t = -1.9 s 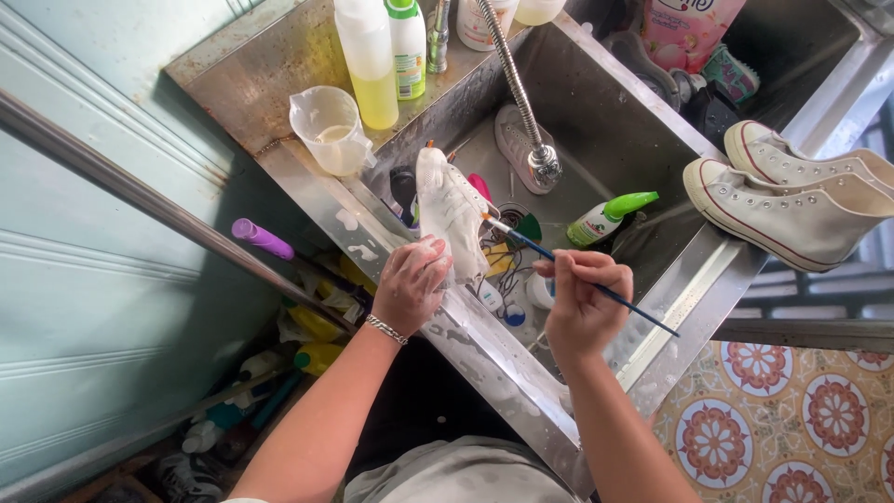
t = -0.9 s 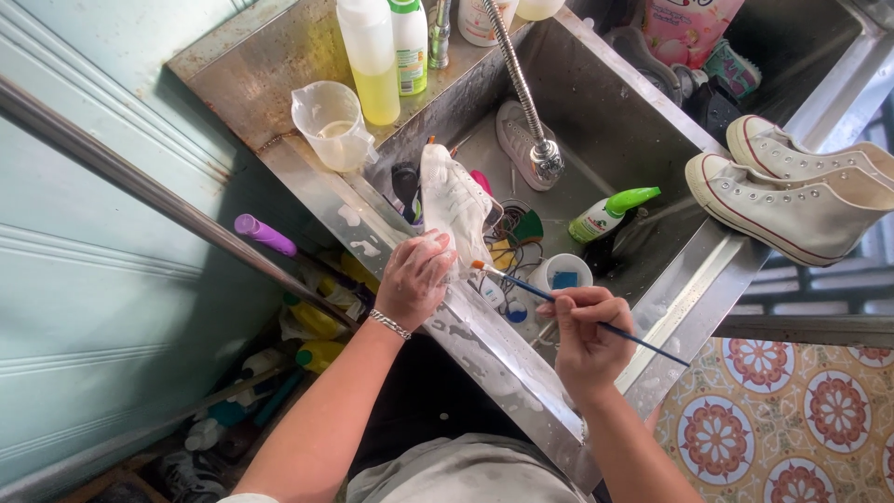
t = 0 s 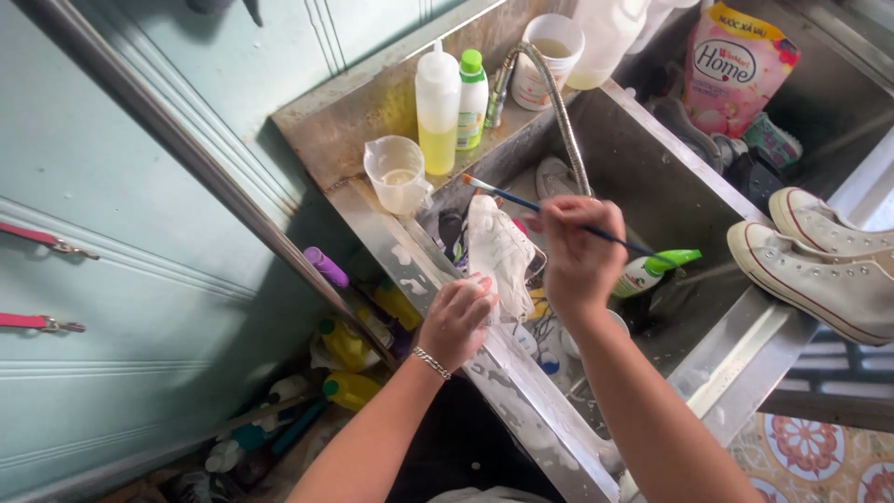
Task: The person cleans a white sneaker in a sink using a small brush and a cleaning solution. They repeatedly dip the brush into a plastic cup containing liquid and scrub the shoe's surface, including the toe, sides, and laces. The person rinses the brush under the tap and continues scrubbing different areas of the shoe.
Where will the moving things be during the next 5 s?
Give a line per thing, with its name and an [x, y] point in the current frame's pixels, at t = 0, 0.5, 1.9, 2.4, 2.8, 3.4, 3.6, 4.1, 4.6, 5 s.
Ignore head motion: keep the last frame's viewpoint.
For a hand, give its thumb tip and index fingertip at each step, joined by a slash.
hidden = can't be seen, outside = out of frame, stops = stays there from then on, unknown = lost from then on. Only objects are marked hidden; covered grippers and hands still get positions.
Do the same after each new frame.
white low-top sneaker: [499, 257] [485, 270] [499, 259] [483, 271] [498, 257] stops
blue-handled paintbrush: [562, 219] [442, 155] [648, 352] [432, 157] [508, 157] [598, 250] [597, 242] [604, 256] [616, 272] [626, 288]
right hand: [535, 203]/[550, 218] [427, 164]/[434, 161] [643, 339]/[658, 355] [419, 165]/[422, 162] [485, 152]/[494, 155] [580, 235]/[587, 249] [582, 225]/[587, 239] [588, 241]/[596, 254] [597, 256]/[606, 271] [611, 270]/[617, 287]

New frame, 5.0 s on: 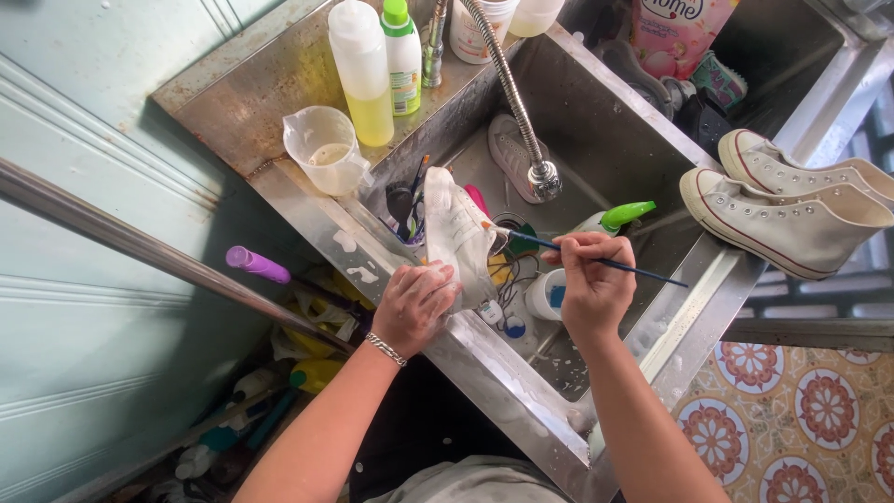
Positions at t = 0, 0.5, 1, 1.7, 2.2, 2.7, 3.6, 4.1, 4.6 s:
white low-top sneaker: [457, 236] [455, 236] [453, 254] [455, 234] [460, 235] [461, 234] [458, 234] [456, 242] [450, 233]
blue-handled paintbrush: [585, 254] [590, 288] [392, 133] [585, 224] [575, 247] [583, 265] [591, 292] [423, 131] [442, 132]
right hand: [569, 237]/[576, 254] [573, 270]/[579, 291] [363, 131]/[377, 137] [565, 209]/[581, 227] [550, 235]/[561, 247] [560, 251]/[571, 265] [571, 276]/[583, 294] [400, 127]/[415, 132] [420, 127]/[427, 131]

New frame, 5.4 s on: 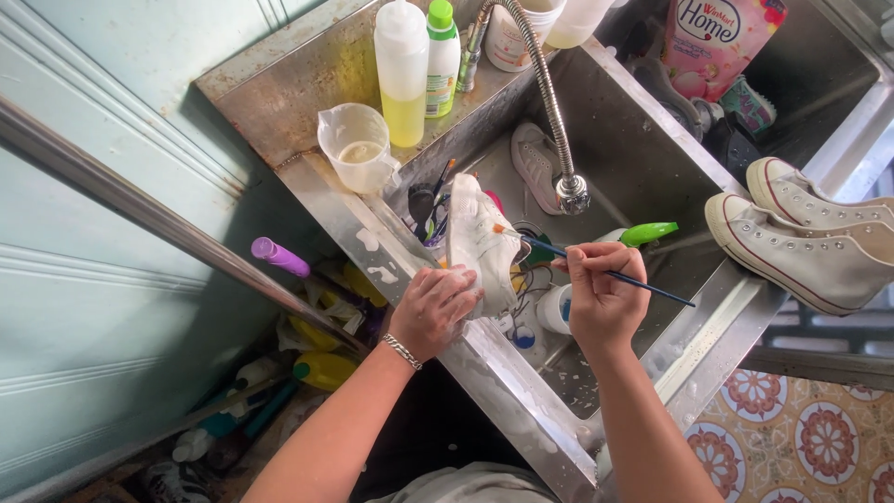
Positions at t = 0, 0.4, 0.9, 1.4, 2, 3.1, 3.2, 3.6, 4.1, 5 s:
blue-handled paintbrush: [595, 267] [599, 273] [458, 145] [463, 141] [610, 295] [607, 318] [600, 311] [609, 313] [608, 320] [617, 290]
right hand: [574, 250]/[584, 268] [576, 254]/[586, 273] [426, 140]/[439, 145] [441, 135]/[452, 138] [596, 278]/[603, 297] [593, 298]/[600, 316] [584, 293]/[592, 310] [598, 295]/[604, 312] [600, 302]/[607, 320] [616, 273]/[624, 285]

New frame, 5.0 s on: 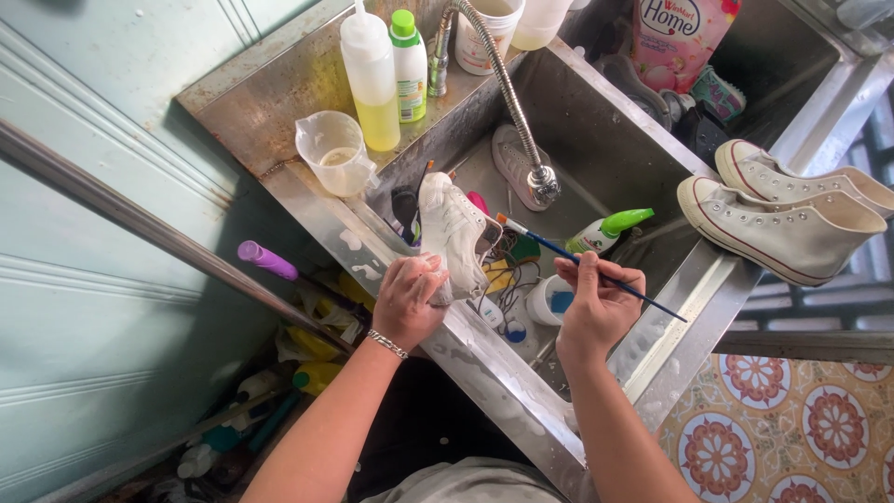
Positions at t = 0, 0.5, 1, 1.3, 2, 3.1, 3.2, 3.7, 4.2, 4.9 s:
white low-top sneaker: [451, 233] [432, 248] [439, 240] stops
blue-handled paintbrush: [591, 270] [375, 127] [518, 163] [562, 252] [559, 264] [565, 272] [564, 272] [559, 271] [548, 274] [509, 287]
left hand: [443, 279]/[444, 279] [440, 268]/[412, 263] stops
right hand: [589, 254]/[598, 265] [358, 139]/[365, 133] [512, 146]/[529, 158] [566, 235]/[581, 247] [561, 252]/[574, 265] [562, 260]/[575, 273] [564, 260]/[576, 274] [556, 261]/[569, 274] [552, 264]/[566, 275] [537, 283]/[508, 268]

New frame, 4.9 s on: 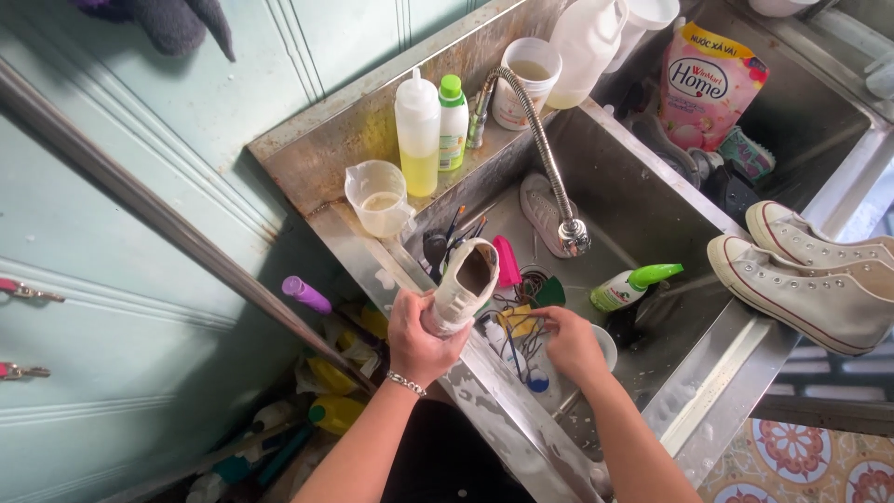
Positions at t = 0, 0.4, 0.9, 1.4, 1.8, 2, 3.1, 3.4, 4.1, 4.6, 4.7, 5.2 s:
white low-top sneaker: [464, 285] [466, 278] [466, 275] [488, 288] [532, 251] [523, 231] stops
white plastic tub with label: [525, 84] [525, 84] [525, 84] [525, 84] [525, 84] [525, 84] [551, 119] [608, 209] [577, 267] [568, 267] [570, 266] [584, 197]
left hand: [464, 316]/[434, 309] [471, 323]/[433, 310] [476, 321]/[432, 314] [495, 363]/[442, 329] [463, 305]/[443, 326] [460, 303]/[442, 325] [457, 302]/[437, 321] stops
right hand: [559, 333]/[531, 316] [589, 164]/[592, 152] [534, 288]/[538, 289] [506, 307]/[500, 287] [547, 268]/[550, 242] [539, 246]/[539, 223] [537, 134]/[579, 137] [598, 221]/[645, 227] [572, 276]/[602, 272] [558, 278]/[572, 257] [558, 277]/[572, 255] [577, 214]/[619, 220]

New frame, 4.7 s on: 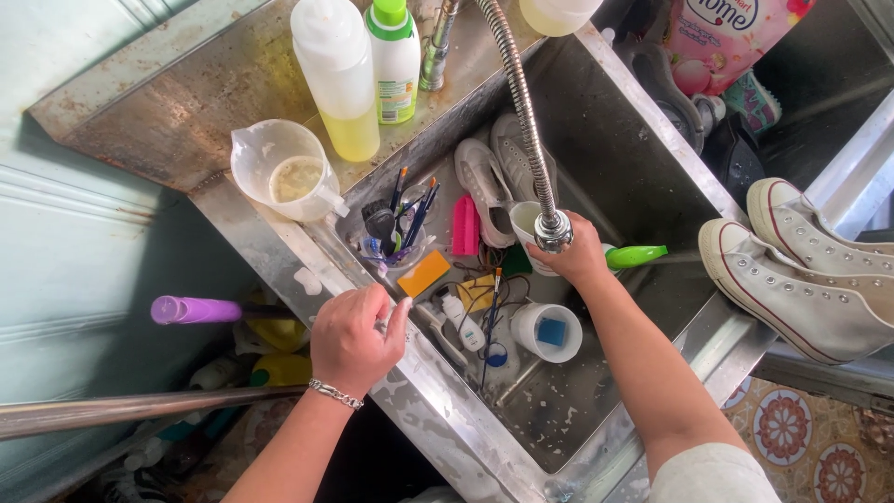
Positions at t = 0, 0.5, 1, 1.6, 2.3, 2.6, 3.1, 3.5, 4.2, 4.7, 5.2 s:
white low-top sneaker: [524, 162] [524, 162] [524, 162] [524, 162] [524, 162] [524, 162] [524, 162] [547, 168] [491, 326] [353, 282] [345, 305]
blue-handled paintbrush: [490, 330] [490, 330] [490, 330] [489, 326] [508, 273] [624, 249] [551, 234] [580, 242] [583, 482] [568, 478] [271, 324]
white plastic tub with label: [539, 236] [566, 168] [498, 12] stops
left hand: [404, 300]/[386, 325] [401, 299]/[378, 326] [397, 298]/[376, 324] [399, 294]/[375, 322] [397, 292]/[374, 317] [399, 291]/[378, 317] [396, 289]/[371, 321] [394, 287]/[370, 316] [461, 367]/[418, 295] [426, 329]/[390, 286] [409, 300]/[353, 281]
right hand: [525, 249]/[543, 224] [556, 188]/[605, 203] [469, 32]/[539, 36] [488, 338]/[490, 335] [494, 274]/[492, 273] [602, 229]/[599, 223] [550, 189]/[546, 207] [566, 219]/[572, 224] [546, 384]/[547, 362] [562, 286]/[533, 293] [386, 136]/[393, 124]

